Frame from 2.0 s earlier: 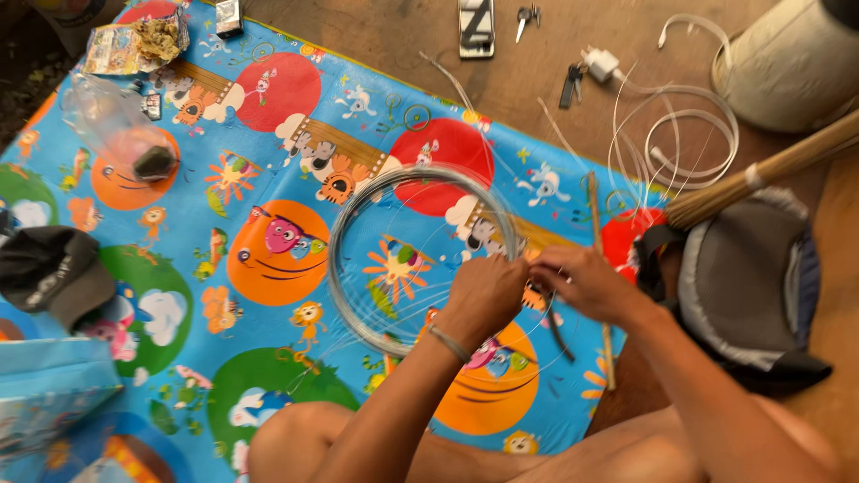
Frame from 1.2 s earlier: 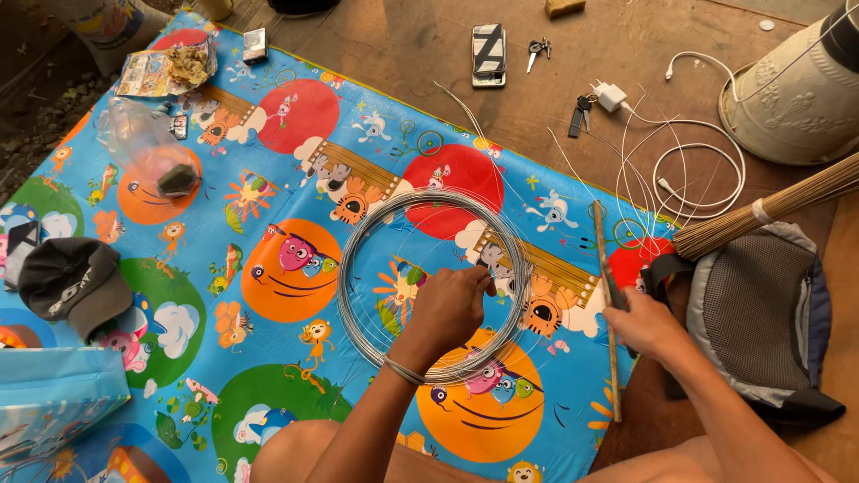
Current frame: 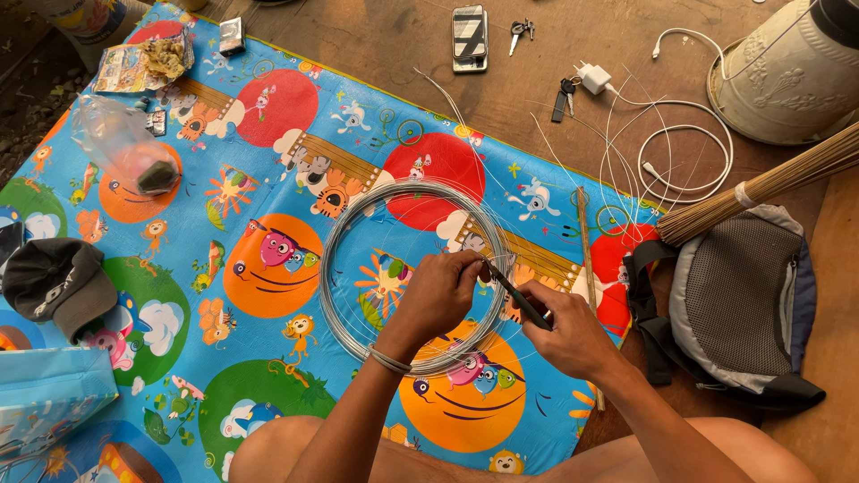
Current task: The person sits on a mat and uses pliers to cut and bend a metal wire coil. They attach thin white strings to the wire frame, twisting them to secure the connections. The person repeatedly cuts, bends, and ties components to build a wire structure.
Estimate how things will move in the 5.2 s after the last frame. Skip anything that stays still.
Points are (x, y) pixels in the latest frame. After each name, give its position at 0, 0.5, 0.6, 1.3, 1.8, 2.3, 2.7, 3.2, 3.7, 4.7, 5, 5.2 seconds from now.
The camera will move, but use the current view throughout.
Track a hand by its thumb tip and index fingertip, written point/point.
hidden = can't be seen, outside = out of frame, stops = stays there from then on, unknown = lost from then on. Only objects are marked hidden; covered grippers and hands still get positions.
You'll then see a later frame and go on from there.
black-handled pliers: (519, 297) (517, 294) (514, 291) (513, 291) (513, 294) (510, 292) (524, 278) (523, 323) stops
short cut piece of thin wire: hidden hidden hidden hidden hidden hidden (468, 249) (324, 207) (436, 281) (531, 304) (523, 300) (434, 224)
left hand: (478, 264)/(482, 278) (478, 263)/(482, 278) (477, 260)/(482, 274) (478, 263)/(482, 279) (477, 263)/(482, 278) (477, 262)/(481, 279) (464, 242)/(470, 257) (285, 182)/(306, 184) (330, 284)/(332, 286) (469, 340)/(445, 293) (500, 282)/(508, 294) (417, 202)/(443, 212)
right hand: (525, 323)/(523, 311) (529, 319)/(529, 312) (528, 317)/(528, 312) (515, 311)/(512, 309) (512, 316)/(516, 308) (518, 313)/(518, 311) (526, 299)/(529, 300) (513, 312)/(541, 293) (591, 257)/(552, 246) (560, 312)/(561, 307) (548, 339)/(544, 294) (484, 360)/(474, 342)

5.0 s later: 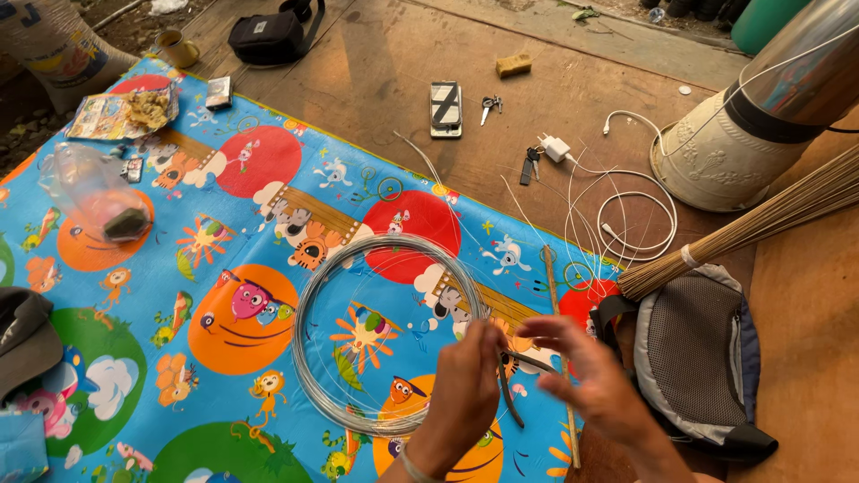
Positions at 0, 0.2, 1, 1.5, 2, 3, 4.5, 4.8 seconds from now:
short cut piece of thin wire: (507, 349) (422, 275) (445, 191) stops
long thin white wire strand: (530, 224) (530, 224) (530, 224) (578, 246) (587, 263) (453, 408) (480, 383) (482, 370)
left hand: (490, 330)/(496, 342) (411, 254)/(434, 264) (463, 421)/(431, 386) (457, 440)/(426, 393) (511, 442)/(489, 401) (448, 422)/(443, 392) (479, 392)/(484, 398) (478, 375)/(467, 363)
right hand: (536, 385)/(530, 342) (472, 408)/(462, 390) (525, 251)/(539, 239) (591, 275)/(595, 274) (602, 270)/(595, 269) (461, 430)/(448, 373) (498, 364)/(493, 363) (494, 353)/(489, 346)

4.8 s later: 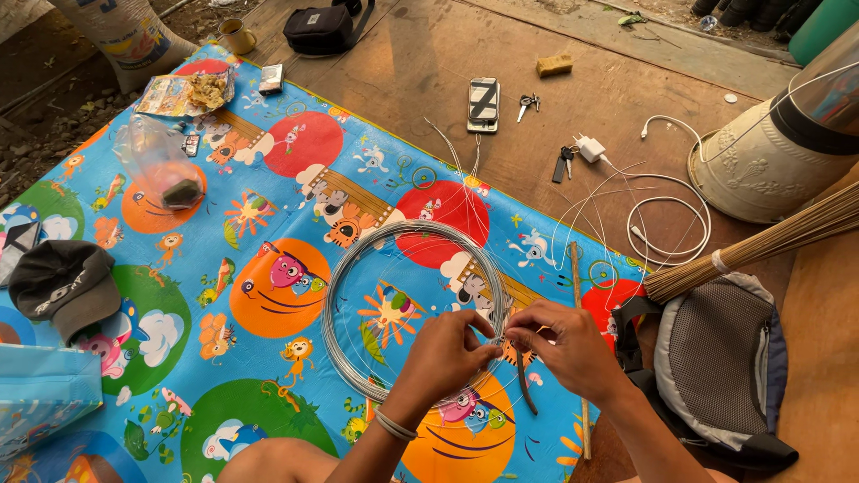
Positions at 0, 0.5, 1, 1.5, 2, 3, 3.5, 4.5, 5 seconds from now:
long thin white wire strand: (502, 343) (510, 321) (526, 324) (524, 316) (513, 312) (514, 307) (491, 316) (475, 323) (479, 344)
left hand: (496, 353)/(486, 342) (504, 319)/(498, 327) (516, 326)/(518, 321) (519, 316)/(519, 313) (500, 315)/(506, 299) (512, 309)/(513, 311) (487, 316)/(481, 328) (471, 318)/(466, 333) (472, 338)/(468, 350)
right hand: (513, 333)/(509, 327) (525, 318)/(524, 309) (548, 333)/(554, 322) (535, 322)/(535, 314) (527, 319)/(532, 311) (520, 315)/(523, 310) (498, 334)/(501, 317) (481, 328)/(484, 320) (489, 335)/(485, 347)

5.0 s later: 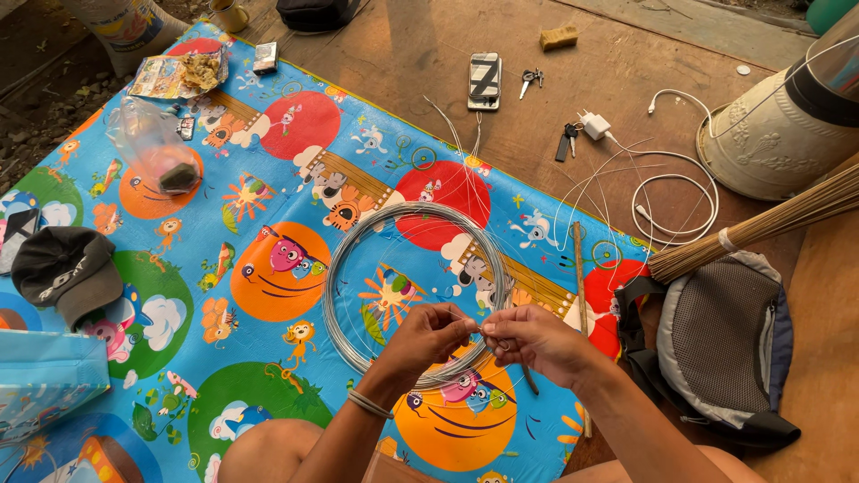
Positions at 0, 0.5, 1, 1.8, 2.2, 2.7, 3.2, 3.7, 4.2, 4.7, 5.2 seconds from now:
black-handled pliers: (529, 378) (529, 378) (520, 348) (572, 284) stops
long thin white wire strand: (479, 329) (477, 319) (440, 356) (409, 362) (457, 341) (502, 306) (507, 314) (506, 322) (515, 325) stops
left hand: (472, 323)/(469, 335) (472, 342)/(453, 335) (433, 353)/(438, 353) (405, 363)/(409, 364) (433, 332)/(446, 333) (499, 300)/(509, 304) (513, 324)/(518, 305) (509, 331)/(512, 318) (507, 340)/(518, 321) (511, 330)/(501, 327) (510, 325)/(506, 329)
right hand: (489, 320)/(485, 332) (498, 319)/(498, 320) (504, 350)/(527, 349) (528, 322)/(536, 348) (495, 347)/(490, 338) (514, 319)/(517, 297) (524, 312)/(518, 301) (539, 303)/(514, 306) (534, 308)/(521, 314) (535, 307)/(526, 291) (514, 309)/(511, 303)

